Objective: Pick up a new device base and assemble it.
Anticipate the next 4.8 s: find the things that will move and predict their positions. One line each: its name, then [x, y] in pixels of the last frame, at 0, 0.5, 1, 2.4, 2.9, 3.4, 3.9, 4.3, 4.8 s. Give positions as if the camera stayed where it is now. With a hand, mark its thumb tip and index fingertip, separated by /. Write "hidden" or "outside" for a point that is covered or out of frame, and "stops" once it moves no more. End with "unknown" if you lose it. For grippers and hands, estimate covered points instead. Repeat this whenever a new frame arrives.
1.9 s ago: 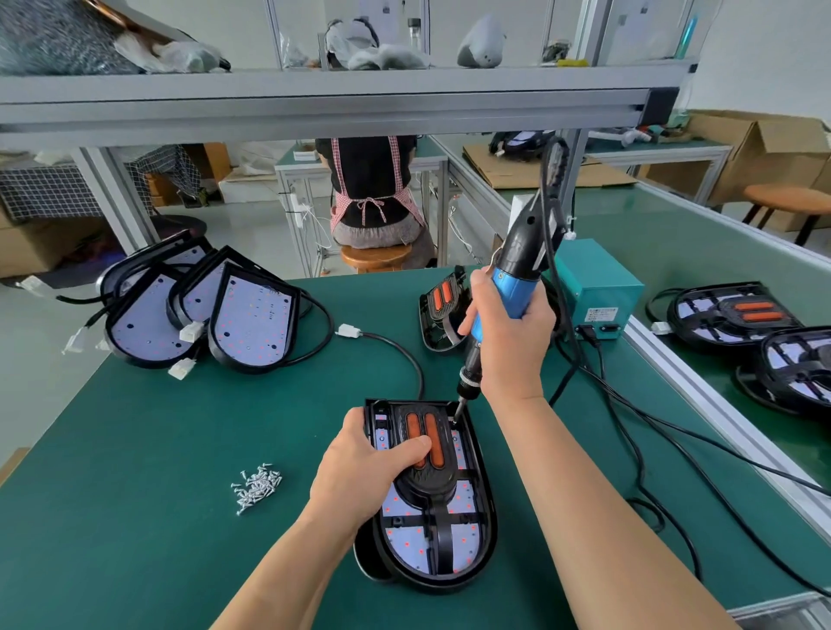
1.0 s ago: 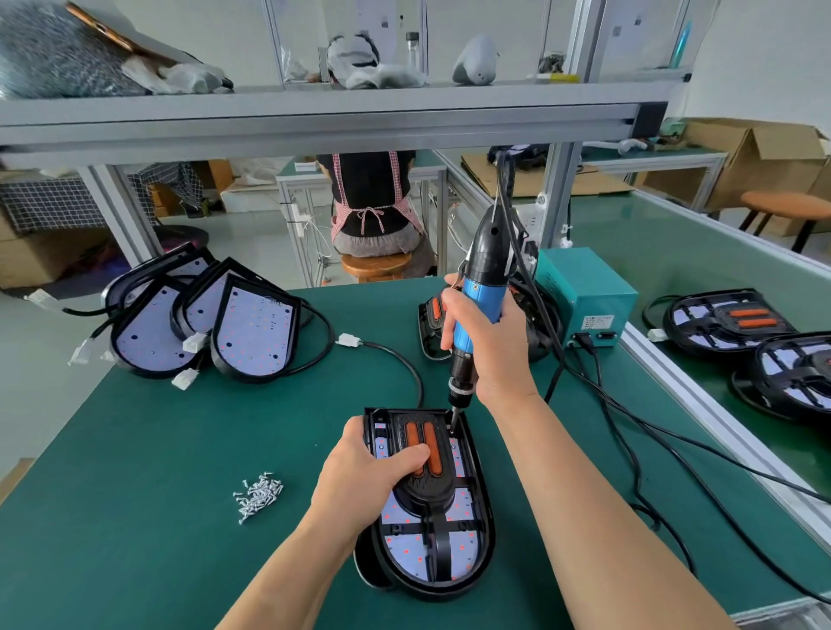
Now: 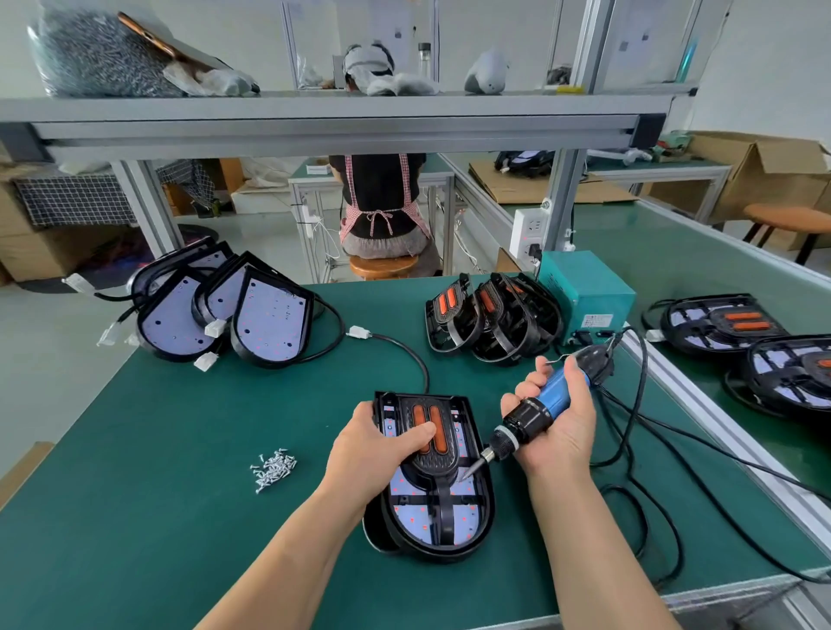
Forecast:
blue and black electric screwdriver: [556, 395] [547, 400] [547, 401] [565, 402] [563, 400] [566, 390] [563, 350] [548, 349] [533, 352]
small silver screw: hidden hidden hidden [465, 460] [459, 461] [455, 462] [476, 491] [473, 488] [468, 491]
left hand: [436, 421]/[400, 413] [290, 449]/[294, 447] [287, 443]/[297, 445] [456, 457]/[474, 448] [446, 454]/[473, 448] [460, 423]/[436, 406] [433, 442]/[404, 424] stops
right hand: [558, 355]/[537, 362] [551, 358]/[528, 368] [551, 359]/[528, 370] [583, 362]/[560, 372] [575, 363]/[556, 374] [579, 349]/[561, 361] [532, 320]/[537, 333] [514, 320]/[521, 334] [493, 331]/[502, 336]

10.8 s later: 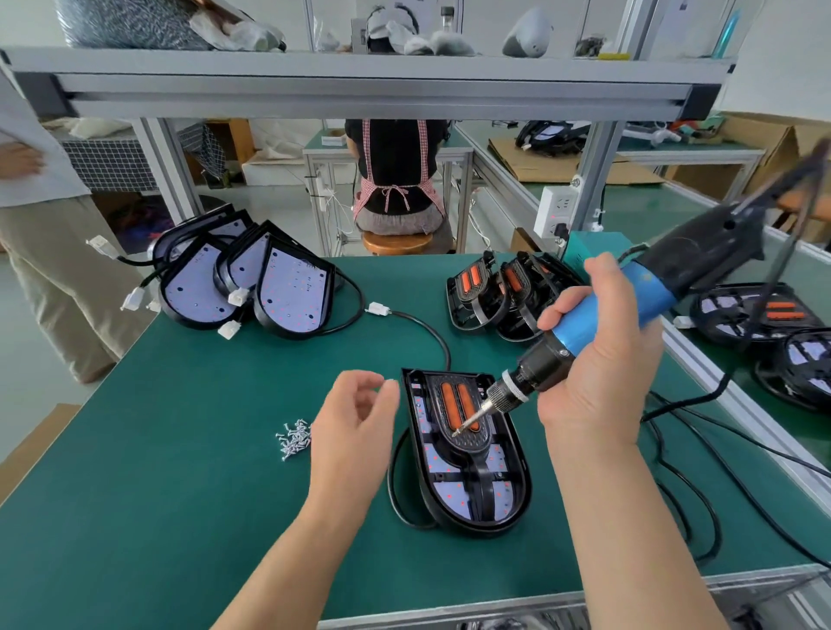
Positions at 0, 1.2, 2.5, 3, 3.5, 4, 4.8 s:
blue and black electric screwdriver: [608, 309] [476, 320] [567, 348] [576, 376] [572, 380] [591, 349] [598, 344]
assembled black lamp with orange strips: [467, 448] [454, 459] [460, 453] [468, 452] stops
small silver screw: [456, 433] [432, 475] hidden hidden hidden hidden hidden
left hand: [388, 380]/[390, 382] [442, 408]/[414, 420] [432, 388]/[402, 410] [310, 410]/[317, 406] [339, 402]/[342, 401] [439, 430]/[442, 415] [442, 426]/[446, 417]
right hand: [592, 264]/[593, 283] [428, 311]/[439, 320] [566, 298]/[554, 311] [578, 326]/[566, 341] [574, 330]/[563, 344] [603, 297]/[589, 315] [608, 292]/[597, 302]

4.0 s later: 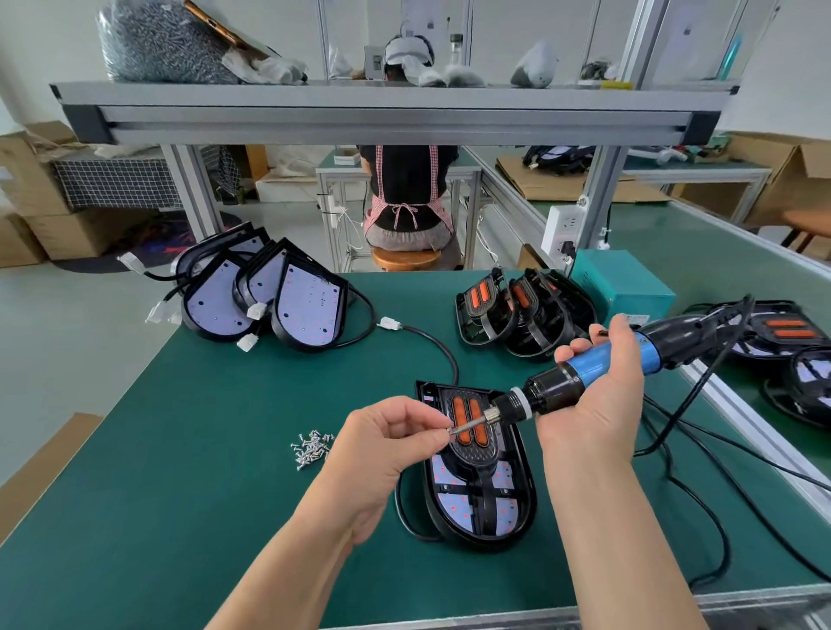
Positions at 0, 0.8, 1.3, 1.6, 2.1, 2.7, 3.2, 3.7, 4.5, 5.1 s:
blue and black electric screwdriver: [597, 364] [606, 359] [598, 370] [587, 349] [539, 272] [496, 274] [488, 274] [472, 276] [505, 287] [636, 397]
small silver screw: [449, 433] [456, 429] [461, 429] [444, 417] [442, 385] [434, 391] [431, 393] [428, 395] hidden hidden
left hand: [450, 440]/[453, 426] [453, 436]/[458, 427] [446, 432]/[456, 424] [450, 431]/[445, 381] [466, 407]/[427, 399] [469, 406]/[441, 405] [467, 407]/[441, 405] [464, 408]/[438, 410] [471, 408]/[442, 402] [465, 405]/[434, 400]
right hand: [609, 314]/[596, 330] [613, 309]/[603, 319] [598, 324]/[591, 341] [591, 307]/[585, 324] [519, 243]/[526, 256] [472, 256]/[482, 269] [461, 260]/[471, 268] [442, 267]/[454, 280] [479, 261]/[489, 274] [660, 375]/[648, 389]

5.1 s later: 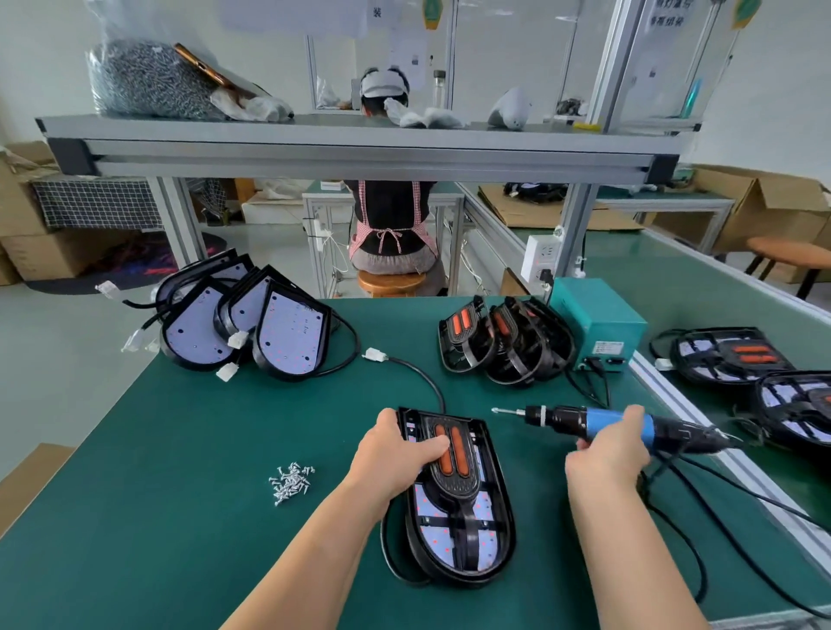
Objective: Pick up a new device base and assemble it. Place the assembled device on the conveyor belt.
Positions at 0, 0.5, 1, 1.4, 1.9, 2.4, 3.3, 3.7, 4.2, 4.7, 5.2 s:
blue and black electric screwdriver: [610, 426] [561, 432] [555, 417] stops
assembled black lamp with orange strips: [456, 494] [448, 494] [400, 448] [438, 455] [444, 378] [518, 389] outside outside outside outside outside
left hand: [446, 435]/[416, 430] [439, 438]/[404, 433] [387, 401]/[357, 377] [421, 391]/[419, 343] [407, 345]/[390, 319] [445, 355]/[440, 352] [421, 424]/[426, 425] [423, 432]/[428, 431] [433, 430]/[437, 435] stops
right hand: [634, 402]/[624, 416] [551, 438]/[549, 442] [502, 461]/[509, 425] [491, 384]/[506, 355] [537, 366]/[489, 355] [531, 426]/[521, 425] [752, 412]/[759, 411] [776, 389]/[773, 394] [759, 391]/[753, 393] [623, 370]/[631, 359] [476, 378]/[464, 358]

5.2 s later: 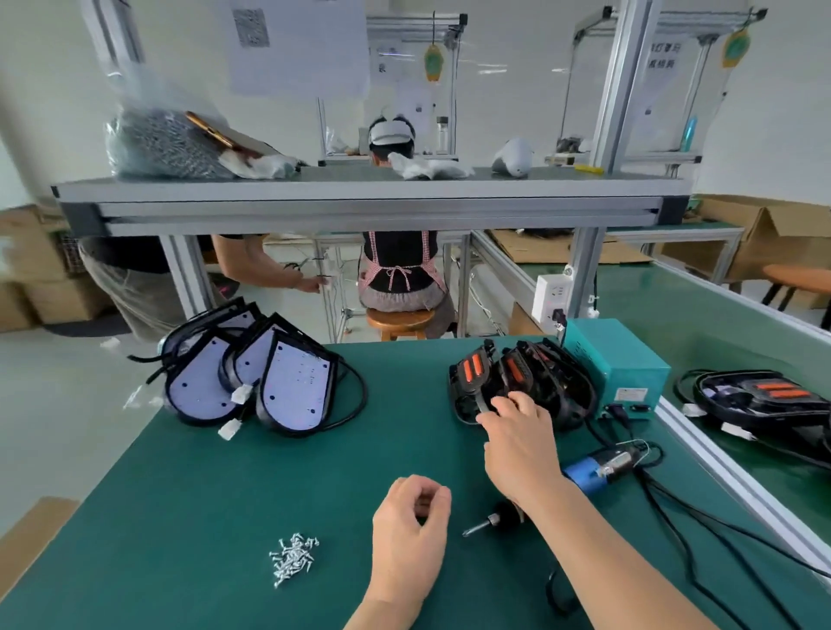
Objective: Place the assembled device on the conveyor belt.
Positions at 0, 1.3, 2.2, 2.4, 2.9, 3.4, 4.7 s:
black device base with white LED panel: [297, 383] [297, 383] [299, 385] [299, 385] [301, 382] [358, 391] [410, 508]
black cover frame with orange strips: [474, 381] [418, 423] [417, 421] [417, 420] [416, 422] [430, 407] [414, 486]
left hand: [443, 491]/[448, 503] [344, 448]/[326, 449] [278, 399]/[232, 395] [274, 400]/[244, 377] [270, 399]/[259, 396] [316, 416]/[308, 418] [358, 520]/[362, 535]
right hand: [490, 432]/[476, 408] [404, 492]/[407, 448] [408, 544]/[409, 485] [412, 545]/[411, 485] [410, 488]/[405, 438] [434, 460]/[432, 446] [419, 600]/[418, 566]

